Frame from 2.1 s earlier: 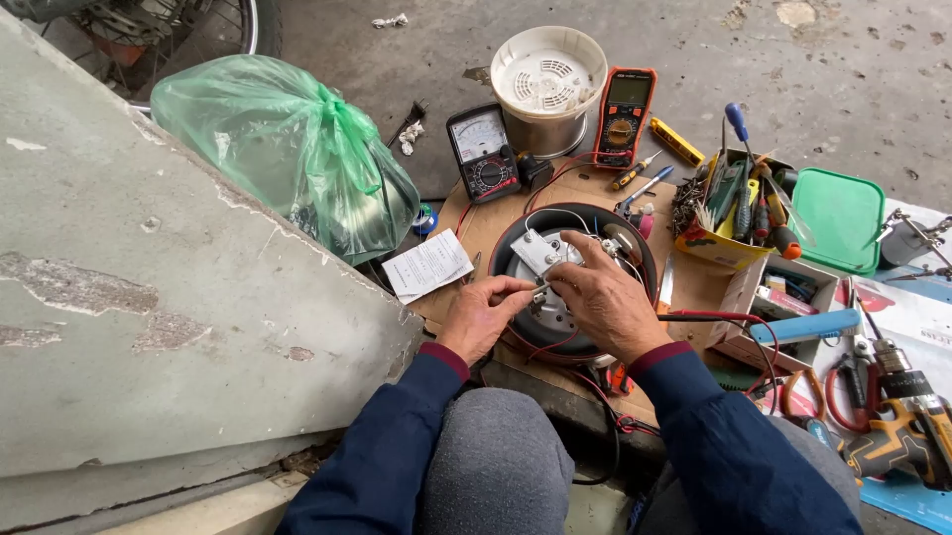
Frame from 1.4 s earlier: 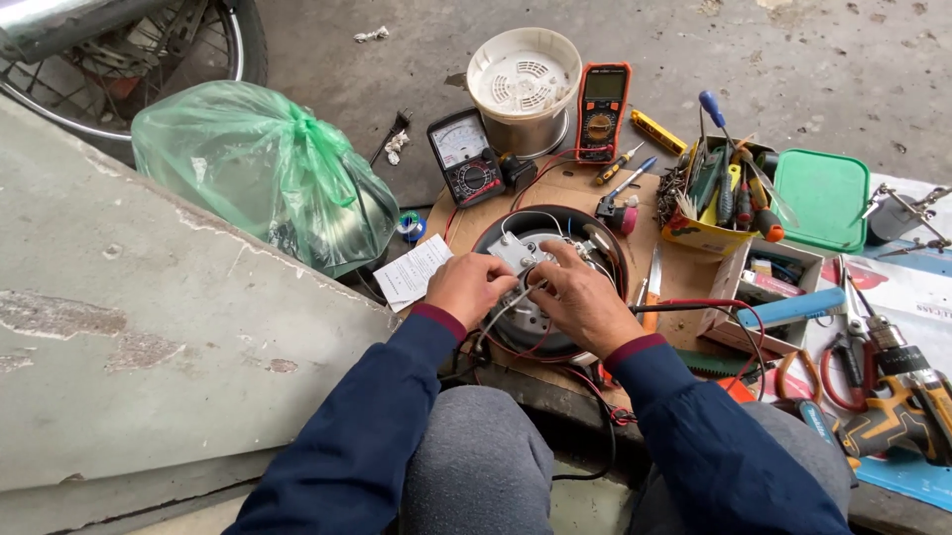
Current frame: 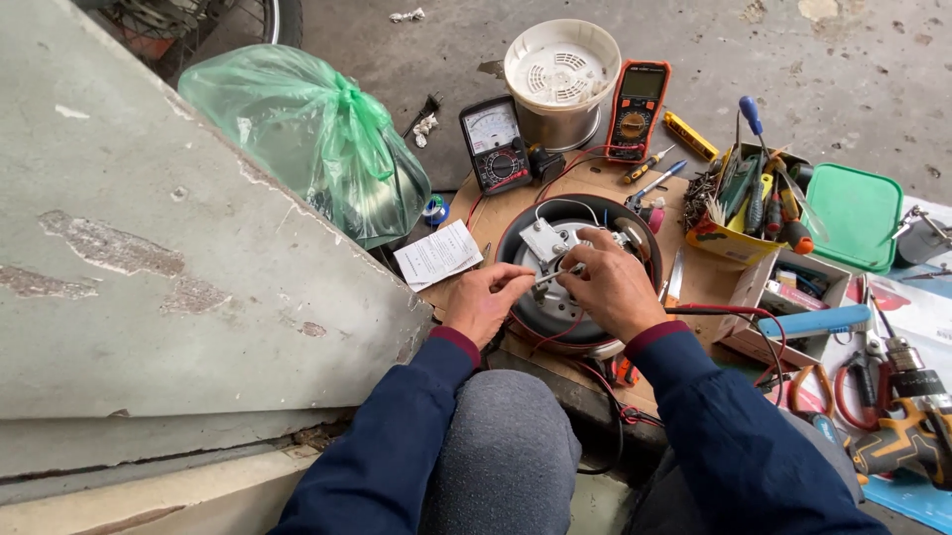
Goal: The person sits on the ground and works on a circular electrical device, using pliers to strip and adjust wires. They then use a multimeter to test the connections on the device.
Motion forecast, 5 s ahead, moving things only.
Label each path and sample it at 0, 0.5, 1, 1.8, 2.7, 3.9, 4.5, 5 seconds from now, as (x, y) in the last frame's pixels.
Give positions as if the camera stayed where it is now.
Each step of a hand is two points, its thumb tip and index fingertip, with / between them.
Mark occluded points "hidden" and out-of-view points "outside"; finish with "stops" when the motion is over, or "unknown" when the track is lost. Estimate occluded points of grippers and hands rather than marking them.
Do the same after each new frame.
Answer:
left hand: (533, 283)/(531, 277) (533, 275)/(533, 274) (538, 273)/(538, 271) (531, 271)/(531, 269) (534, 270)/(535, 268) (535, 265)/(539, 267) (542, 262)/(542, 262) (541, 259)/(540, 257)
right hand: (562, 281)/(567, 269) (567, 273)/(562, 264) (562, 267)/(562, 264) (561, 267)/(560, 258) (598, 244)/(577, 237) (569, 263)/(553, 259) (572, 267)/(559, 264) (568, 262)/(557, 246)

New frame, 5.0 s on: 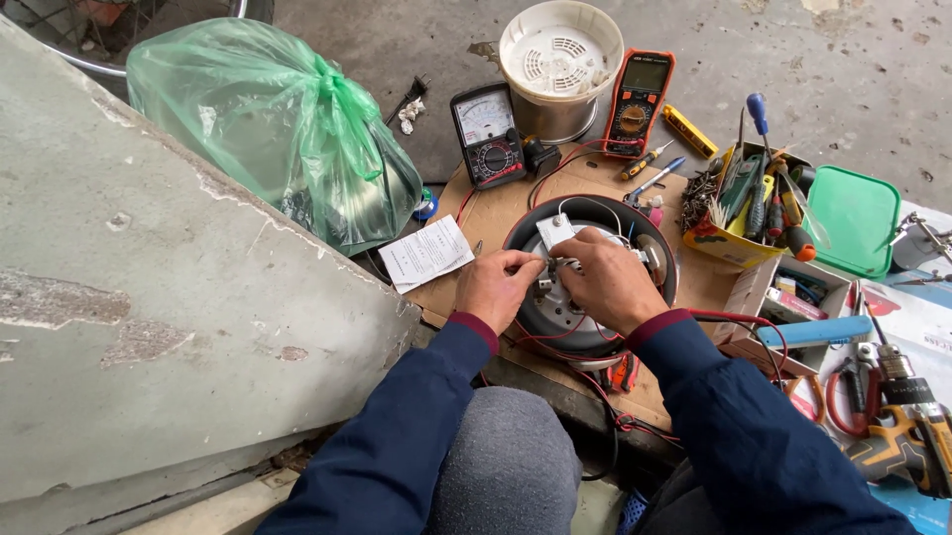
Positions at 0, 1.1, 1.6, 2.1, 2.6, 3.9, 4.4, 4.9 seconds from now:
round electric cooker body with exposed wiring: (589, 276) (589, 276) (595, 273) (593, 271) (593, 268) (592, 269) (588, 277) (570, 298)
red and black needle-nose pliers: hidden hidden hidden hidden hidden hidden (645, 358) (623, 343)
left hand: (537, 269)/(536, 265) (532, 276)/(534, 267) (538, 264)/(538, 256) (543, 257)/(541, 253) (544, 257)/(541, 253) (546, 258)/(545, 252) (539, 274)/(534, 262) (514, 303)/(503, 292)
right hand: (566, 273)/(554, 254) (567, 270)/(564, 263) (574, 262)/(562, 255) (576, 261)/(558, 251) (565, 264)/(557, 254) (564, 261)/(565, 254) (763, 310)/(745, 317) (618, 359)/(634, 359)

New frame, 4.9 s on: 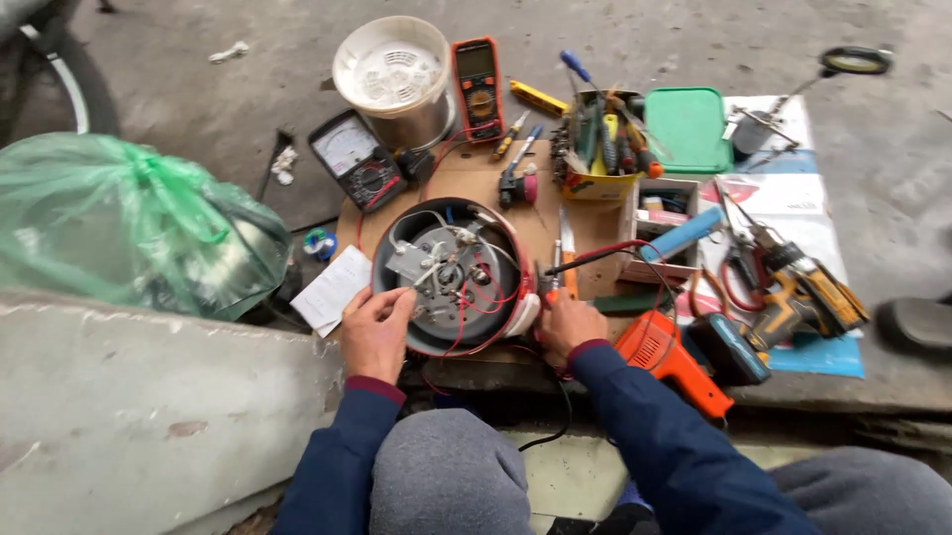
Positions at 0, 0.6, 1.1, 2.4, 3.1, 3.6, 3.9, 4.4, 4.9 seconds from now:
round electric cooker body with exposed wiring: (451, 276) (453, 285) (478, 283) (482, 249) (485, 253) stops
red and black needle-nose pliers: (546, 297) (638, 356) (485, 410) (463, 343) (463, 337) (481, 332) (487, 329) (485, 325) (495, 323)
left hand: (414, 299)/(405, 293) (399, 320)/(403, 308) (400, 310)/(381, 308) (450, 305)/(425, 269) (454, 305)/(415, 276) stops
right hand: (547, 313)/(564, 307) (633, 372)/(614, 318) (487, 430)/(474, 427) (498, 343)/(478, 349) (488, 334)/(476, 342) (485, 335)/(474, 343) (489, 329)/(479, 348) (492, 324)/(486, 359) (495, 327)/(500, 359)

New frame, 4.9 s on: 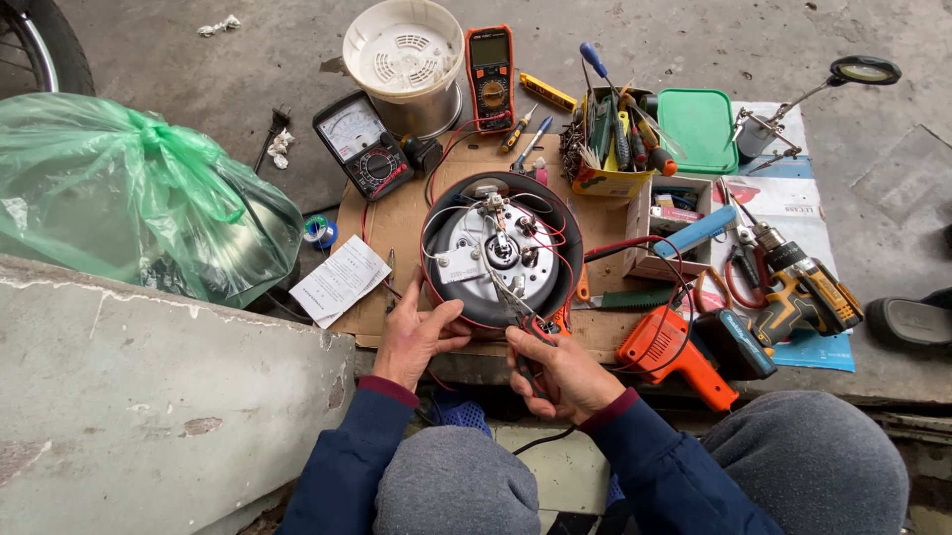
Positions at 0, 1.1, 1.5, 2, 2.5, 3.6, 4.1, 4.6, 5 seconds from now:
round electric cooker body with exposed wiring: (501, 248) (496, 254) (491, 261) (471, 258) (486, 261) (483, 261) stops
red and black needle-nose pliers: (531, 327) (524, 332) (502, 356) (620, 338) (595, 304) stops
left hand: (460, 303)/(420, 270) (450, 311)/(416, 274) (438, 309)/(411, 272) (408, 297)/(384, 272) (449, 291)/(447, 291) (452, 296)/(444, 276) (452, 296)/(448, 279) (447, 283)/(446, 286) (450, 292)/(449, 281)
right hand: (509, 328)/(512, 362) (507, 336)/(512, 370) (491, 381)/(486, 395) (603, 338)/(595, 353) (605, 284)/(609, 275) (536, 304)/(552, 281) stops

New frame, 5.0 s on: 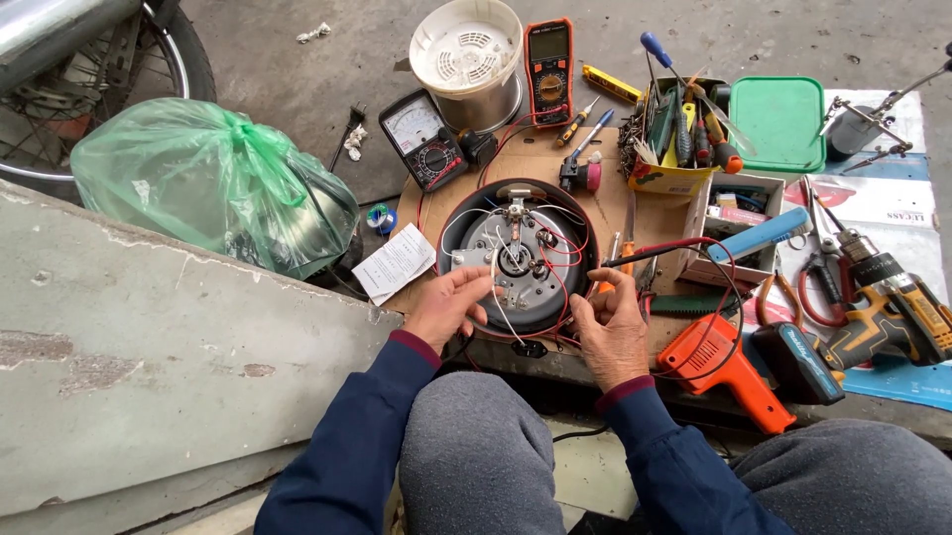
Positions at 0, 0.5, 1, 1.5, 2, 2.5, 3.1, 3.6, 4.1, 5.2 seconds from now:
round electric cooker body with exposed wiring: (516, 257) (516, 257) (516, 257) (516, 257) (516, 257) (524, 260) (526, 267) (555, 246) (565, 244) (576, 243)
left hand: (491, 281)/(492, 271) (485, 285)/(489, 276) (492, 287)/(496, 276) (501, 291)/(501, 281) (499, 284)/(502, 281) (501, 277)/(502, 281) (505, 278)/(502, 289) (537, 259)/(544, 246) (547, 263)/(546, 252) (546, 256)/(545, 252)
right hand: (578, 300)/(593, 278) (520, 323)/(528, 312) (495, 299)/(502, 296) (505, 301)/(507, 304) (502, 301)/(506, 305) (505, 302)/(515, 303) (524, 314)/(521, 295) (583, 282)/(575, 263) (573, 280)/(578, 268) (575, 275)/(582, 266)

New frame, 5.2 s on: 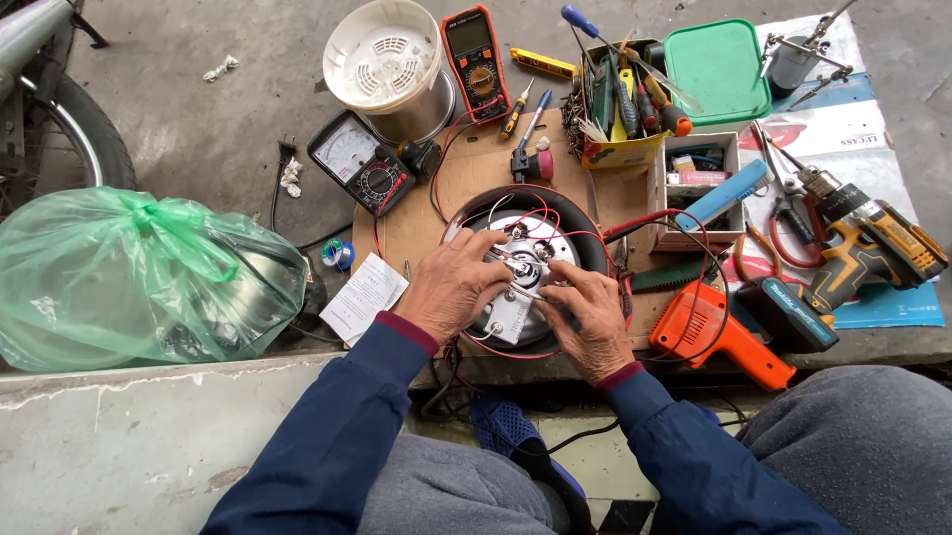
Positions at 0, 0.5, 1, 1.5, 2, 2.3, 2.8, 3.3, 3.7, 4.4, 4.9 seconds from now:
round electric cooker body with exposed wiring: (530, 269) (529, 268) (528, 270) (509, 291) stops
left hand: (502, 286)/(500, 283) (506, 285)/(506, 284) (507, 285)/(500, 284) (504, 319)/(504, 303) (507, 312)/(501, 311) (512, 321)/(505, 314) (513, 317)/(507, 307) (497, 311)/(498, 306) (507, 313)/(508, 313) (498, 303)/(494, 301) (495, 302)/(484, 299)
right hand: (535, 302)/(540, 293) (535, 299)/(537, 292) (534, 304)/(535, 292) (530, 321)/(532, 324) (527, 317)/(525, 310) (524, 316)/(523, 312) (522, 316)/(526, 310) (536, 337)/(538, 320) (532, 325)/(535, 320) stops

